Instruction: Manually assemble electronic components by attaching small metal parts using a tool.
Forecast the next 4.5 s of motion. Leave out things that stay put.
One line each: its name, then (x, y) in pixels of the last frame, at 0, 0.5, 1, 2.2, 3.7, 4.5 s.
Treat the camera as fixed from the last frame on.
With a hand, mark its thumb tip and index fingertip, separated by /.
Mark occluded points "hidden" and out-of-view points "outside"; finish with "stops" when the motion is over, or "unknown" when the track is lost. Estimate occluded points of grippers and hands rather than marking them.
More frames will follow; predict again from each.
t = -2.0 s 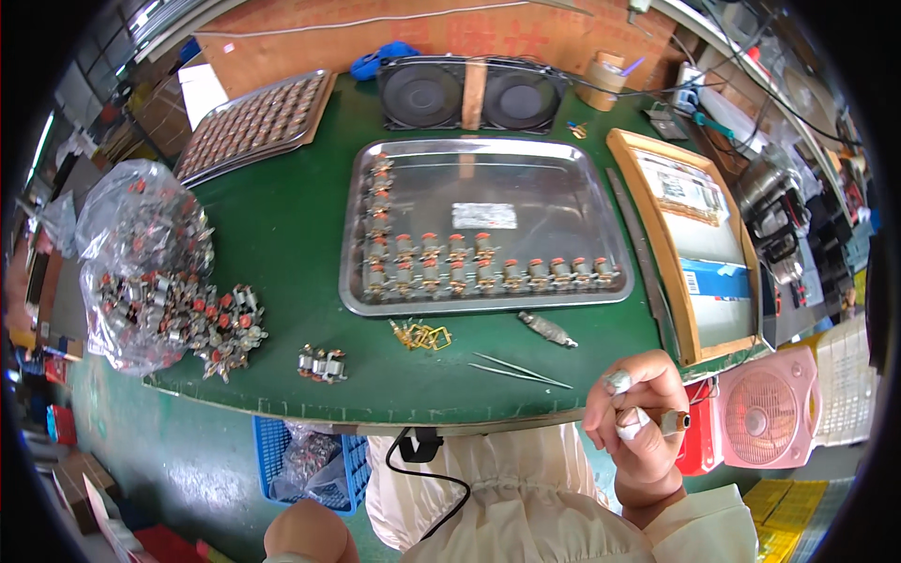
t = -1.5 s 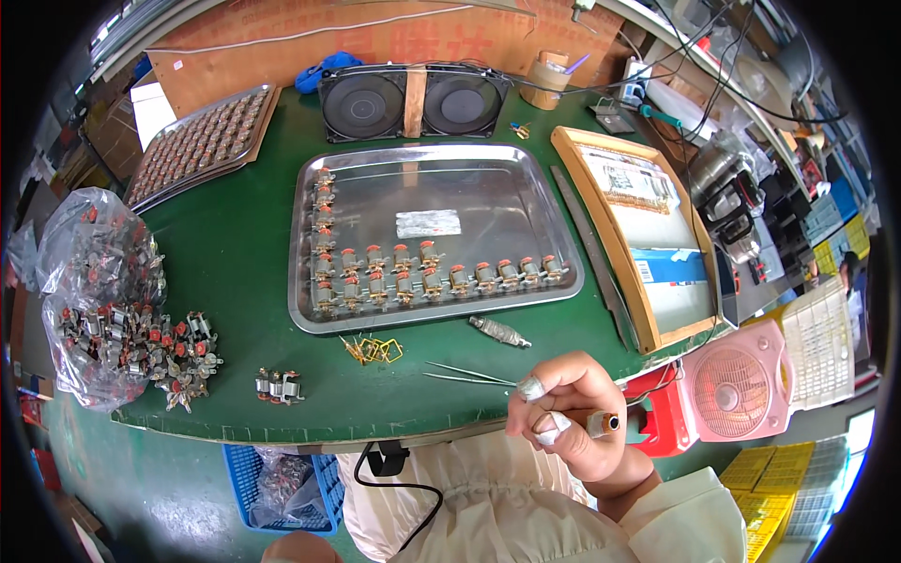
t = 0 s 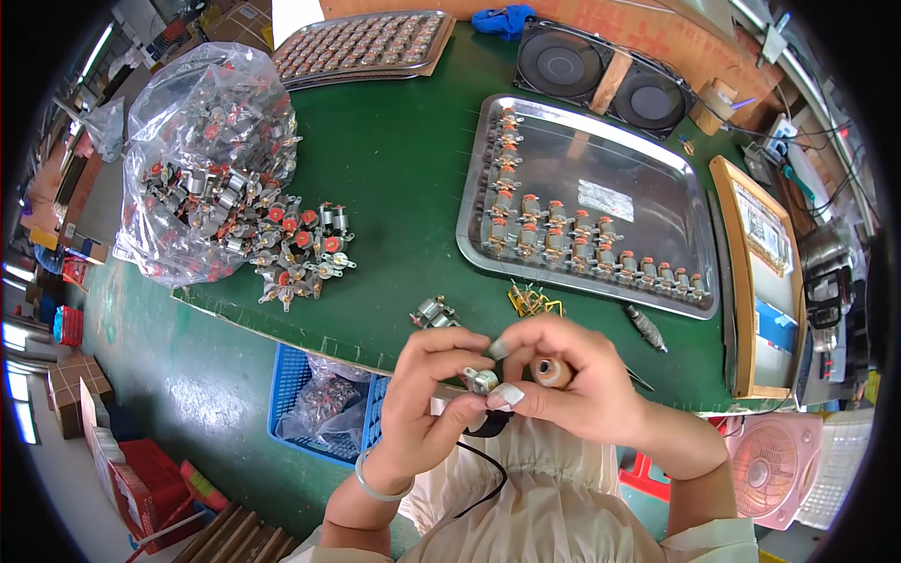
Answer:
orange-handled screwdriver: (550, 372) (576, 375) (571, 347) (649, 352) (595, 375) (633, 350)
small metal component with red cap: (481, 380) (552, 350) (519, 315) (592, 335) (592, 323) (583, 318)
small brass frame clip: hidden hidden hidden (556, 327) (537, 311) (538, 309)
left hand: (488, 391)/(484, 358) (512, 353)/(523, 328) (483, 325)/(479, 303) (552, 348)/(544, 320) (537, 335)/(523, 286) (538, 334)/(528, 291)
right hand: (506, 399)/(504, 364) (547, 372)/(555, 343) (572, 330)/(566, 293) (602, 350)/(623, 302) (618, 365)/(585, 368) (640, 344)/(638, 328)

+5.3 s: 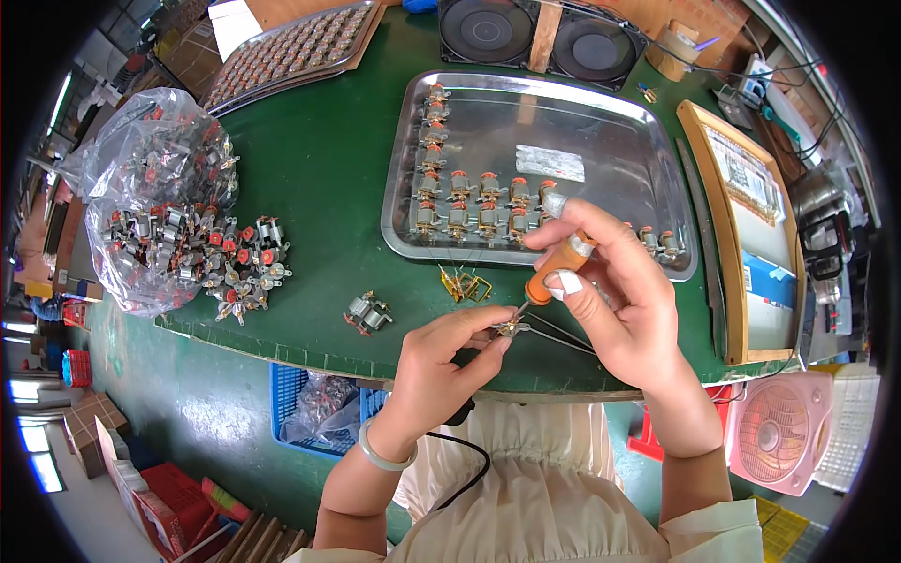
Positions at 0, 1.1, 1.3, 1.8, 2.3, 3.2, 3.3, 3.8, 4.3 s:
orange-handled screwdriver: (558, 267) (544, 257) (544, 262) (556, 273) (603, 329) (608, 346) (590, 363) (593, 350) (599, 359)
small metal component with red cap: (510, 327) (510, 319) (513, 320) (512, 322) (521, 332) (528, 334) (532, 332) (543, 325) (544, 318)
small brass frame clip: hidden hidden hidden hidden (520, 339) (517, 336) (523, 336) (542, 329) (544, 327)
left hand: (503, 343)/(508, 309) (508, 337)/(508, 304) (508, 335)/(509, 302) (509, 338)/(510, 305) (499, 328)/(515, 295) (501, 326)/(524, 297) (505, 325)/(525, 298) (523, 331)/(521, 312) (522, 323)/(520, 302)
right hand: (556, 287)/(561, 206) (550, 241)/(543, 191) (551, 249)/(541, 181) (520, 242)/(584, 264) (557, 331)/(548, 312) (566, 353)/(562, 322) (542, 370)/(547, 330) (549, 351)/(549, 327) (546, 351)/(559, 323)

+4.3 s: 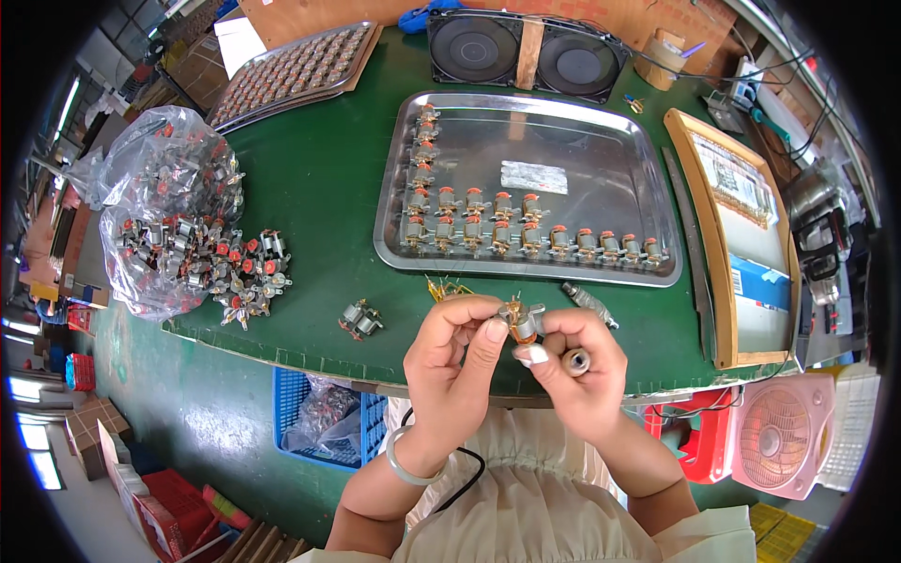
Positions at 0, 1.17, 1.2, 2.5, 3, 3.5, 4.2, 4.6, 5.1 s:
orange-handled screwdriver: (576, 362) (591, 377) (593, 377) (593, 361) (599, 326) (584, 372) (590, 349) (578, 232) (589, 223)
metal tweezers: hidden (543, 339) (544, 339) (535, 349) (572, 346) stops
grey tape-wrapped tool: (590, 303) (590, 303) (590, 303) (590, 303) (586, 303) (549, 334) (572, 325) (583, 320) (583, 320)
small metal component with red cap: (521, 322) (506, 310) (507, 309) (491, 313) (489, 313) (497, 307) (537, 320) (562, 208) (555, 210)
small brass frame clip: (521, 331) (505, 308) (506, 307) (484, 317) (482, 316) hidden hidden hidden hidden
left hand: (498, 327)/(497, 308) (500, 335)/(493, 315) (503, 337)/(494, 315) (499, 335)/(482, 330) (501, 334)/(480, 325) (506, 328)/(497, 319) (532, 343)/(516, 317) (486, 328)/(433, 275) (363, 334)/(356, 288)
right hand: (524, 353)/(536, 328) (565, 362)/(559, 341) (564, 364)/(559, 343) (547, 372)/(543, 361) (591, 321)/(605, 302) (559, 350)/(571, 328) (569, 342)/(573, 311) (591, 234)/(592, 224) (595, 230)/(585, 215)

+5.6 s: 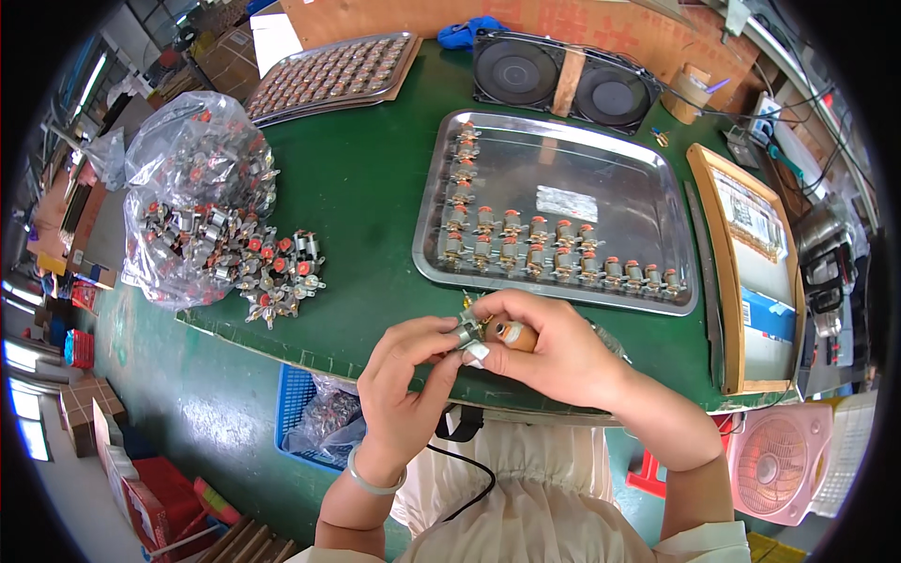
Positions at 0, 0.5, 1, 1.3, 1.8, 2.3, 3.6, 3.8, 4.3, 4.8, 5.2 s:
orange-handled screwdriver: (512, 335) (491, 358) (536, 367) (523, 385) (596, 337) (633, 363) (588, 388) (591, 389) (633, 358) (658, 387) (637, 376)
grey tape-wrapped tool: (610, 342) (610, 342) (610, 342) (610, 342) (603, 343) (597, 344) (591, 326) (591, 326) (601, 341) (600, 366) (595, 364)
small metal component with red cap: (472, 336) (448, 354) (462, 361) (483, 359) (443, 337) (502, 362) (547, 362) (549, 361) (542, 358) (549, 370) (552, 370)
small metal component with red cap: (463, 324) (400, 322) stops
left hand: (457, 356)/(453, 335) (388, 334)/(386, 314) (462, 381)/(463, 334) (471, 365)/(470, 339) (446, 355)/(435, 326) (497, 372)/(492, 354) (531, 371)/(543, 347) (536, 371)/(545, 346) (530, 367)/(536, 342) (541, 378)/(547, 354) (549, 378)/(550, 361)
right hand: (479, 360)/(476, 314) (469, 373)/(455, 343) (492, 384)/(479, 346) (511, 371)/(507, 350) (594, 338)/(601, 312) (608, 365)/(611, 332) (563, 384)/(566, 349) (566, 383)/(568, 348) (628, 362)/(631, 331) (636, 382)/(629, 348) (622, 382)/(622, 349)

